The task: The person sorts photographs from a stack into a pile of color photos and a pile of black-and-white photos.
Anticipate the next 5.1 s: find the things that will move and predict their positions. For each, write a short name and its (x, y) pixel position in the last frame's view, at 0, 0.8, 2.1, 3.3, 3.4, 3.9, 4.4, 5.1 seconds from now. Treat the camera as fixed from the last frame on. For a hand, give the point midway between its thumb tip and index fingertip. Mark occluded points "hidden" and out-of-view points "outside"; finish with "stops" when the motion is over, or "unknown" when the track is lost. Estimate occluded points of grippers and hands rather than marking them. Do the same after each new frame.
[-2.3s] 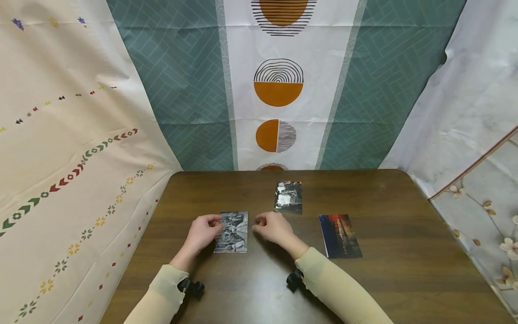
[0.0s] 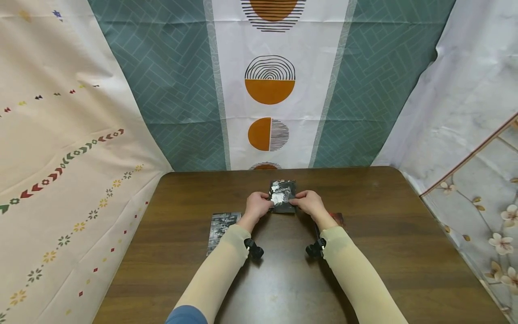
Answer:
glossy black-and-white photo: (282, 196) (282, 196) (315, 214) (293, 219) (283, 219) (234, 226) (224, 232) (224, 234)
left hand: (269, 200) (269, 199) (299, 216) (276, 221) (265, 222) (218, 229) (207, 235) (207, 234)
right hand: (291, 200) (292, 199) (327, 218) (305, 224) (295, 224) (248, 229) (238, 235) (238, 236)

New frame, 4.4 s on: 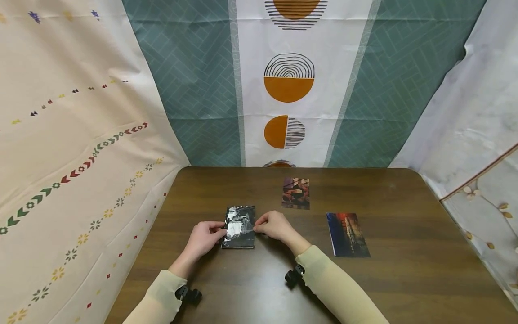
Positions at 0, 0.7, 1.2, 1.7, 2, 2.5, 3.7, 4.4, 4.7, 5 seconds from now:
left hand: (223, 229) (222, 227) (222, 227) (222, 224) (234, 214) (271, 200) (281, 198) stops
right hand: (252, 229) (252, 230) (252, 230) (256, 227) (275, 211) (305, 197) stops

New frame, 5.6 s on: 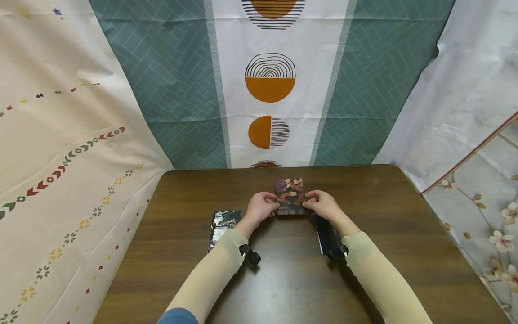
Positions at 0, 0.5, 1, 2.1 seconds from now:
purple and orange color photo: (291, 196) (310, 209) (330, 224) (334, 231)
left hand: (276, 202) (296, 218) (314, 232) (317, 238)
right hand: (302, 200) (323, 214) (343, 230) (348, 236)

